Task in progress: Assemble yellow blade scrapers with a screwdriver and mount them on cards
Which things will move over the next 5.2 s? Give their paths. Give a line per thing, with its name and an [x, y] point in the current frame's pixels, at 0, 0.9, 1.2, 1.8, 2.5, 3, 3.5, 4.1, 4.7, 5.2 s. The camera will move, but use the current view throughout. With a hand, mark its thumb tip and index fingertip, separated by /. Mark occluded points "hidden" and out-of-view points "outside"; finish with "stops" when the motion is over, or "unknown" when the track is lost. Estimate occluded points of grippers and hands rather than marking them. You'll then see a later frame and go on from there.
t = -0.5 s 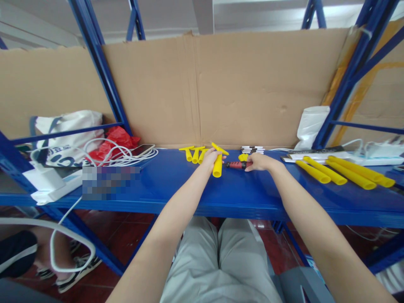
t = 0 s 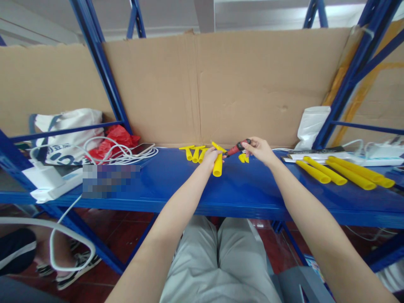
red and black screwdriver: [236, 149] [254, 140] [254, 140] [254, 140] [255, 141] [254, 141] [251, 141] [244, 140] [244, 139] [249, 141]
left hand: [222, 152]/[221, 146] [226, 162]/[228, 156] [229, 162]/[231, 157] [229, 162]/[232, 156] [229, 162]/[233, 157] [227, 162]/[231, 156] [228, 162]/[230, 156] [223, 158]/[220, 153] stops
right hand: [240, 143]/[243, 144] [270, 125]/[267, 128] [270, 124]/[266, 128] [270, 125]/[268, 130] [271, 126]/[269, 133] [268, 129]/[268, 134] [263, 129]/[263, 130] [261, 126]/[261, 132] [261, 126]/[260, 132] [265, 124]/[264, 135]

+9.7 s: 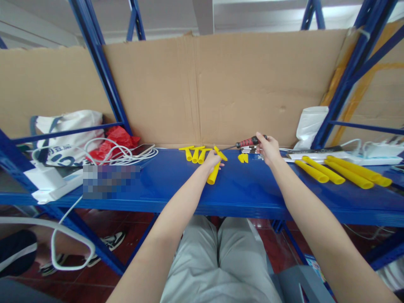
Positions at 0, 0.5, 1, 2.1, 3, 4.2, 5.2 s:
red and black screwdriver: [247, 143] [246, 141] [246, 142] [248, 143] [249, 149] [245, 166] [244, 166]
right hand: [255, 130]/[261, 138] [255, 129]/[258, 137] [255, 129]/[262, 139] [257, 131]/[264, 140] [256, 135]/[264, 140] [257, 161]/[258, 160] [251, 157]/[253, 157]

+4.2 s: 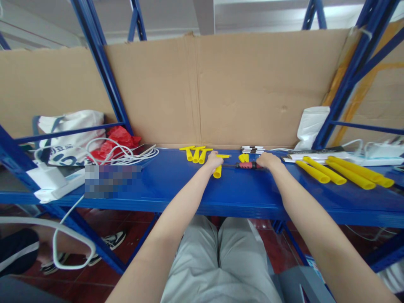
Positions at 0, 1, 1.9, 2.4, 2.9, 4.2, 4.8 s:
black and white packaging card: [253, 148] [253, 148] [253, 148] [251, 143] [250, 137] [237, 140] [232, 144]
left hand: [221, 164]/[218, 152] [215, 159]/[214, 152] [215, 159]/[215, 152] [216, 157]/[217, 151] [217, 157]/[217, 151] [231, 145]/[231, 147] [220, 155]/[216, 152]
right hand: [257, 161]/[259, 160] [252, 158]/[254, 157] [259, 151]/[261, 143] unknown

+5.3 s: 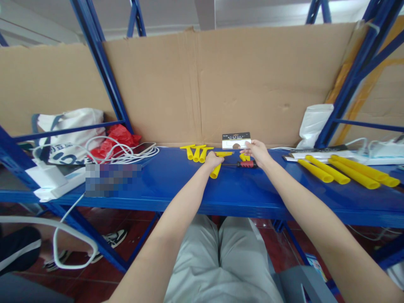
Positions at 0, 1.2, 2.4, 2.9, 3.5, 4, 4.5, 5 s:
yellow blade scraper: [217, 167] [210, 151] [237, 161] [237, 164] [242, 165] [243, 166] stops
black and white packaging card: [236, 141] [233, 144] [229, 145] [231, 142] [230, 144] [229, 149] [227, 151] [225, 151]
left hand: [223, 161]/[220, 156] [202, 143]/[200, 140] [219, 137]/[225, 138] [224, 137]/[227, 138] [221, 144]/[219, 145] [220, 149]/[217, 145] [219, 151]/[219, 143] [216, 151]/[217, 144]
right hand: [244, 142]/[244, 144] [242, 142]/[244, 143] [238, 145]/[239, 145] [241, 144]/[242, 144] [240, 145]/[240, 145] [234, 151]/[238, 143] [229, 159]/[232, 142] [230, 160]/[230, 155]

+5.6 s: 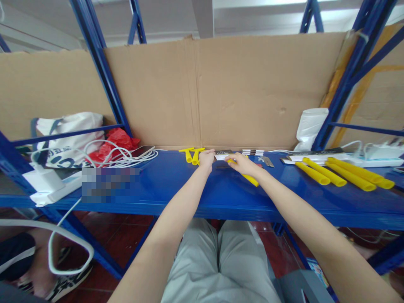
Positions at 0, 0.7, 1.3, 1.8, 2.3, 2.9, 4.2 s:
yellow blade scraper: [242, 171] [244, 171] [259, 164] [317, 159] [327, 168] [335, 169] [335, 169]
black and white packaging card: [225, 155] [228, 154] [250, 142] [308, 140] [319, 152] stops
yellow scraper handle: [202, 157] [202, 157] [202, 157] [202, 157] [202, 157] [203, 155] [214, 158]
left hand: [215, 154]/[216, 148] [217, 151]/[210, 147] [226, 166]/[227, 162] [225, 163]/[228, 160] [224, 163]/[228, 161] [211, 160]/[208, 154] [213, 165]/[213, 157]
right hand: [229, 163]/[223, 162] [232, 163]/[226, 161] [251, 151]/[246, 148] [305, 149]/[301, 148] [319, 158]/[317, 158] [272, 141]/[270, 140] [266, 164]/[270, 162]

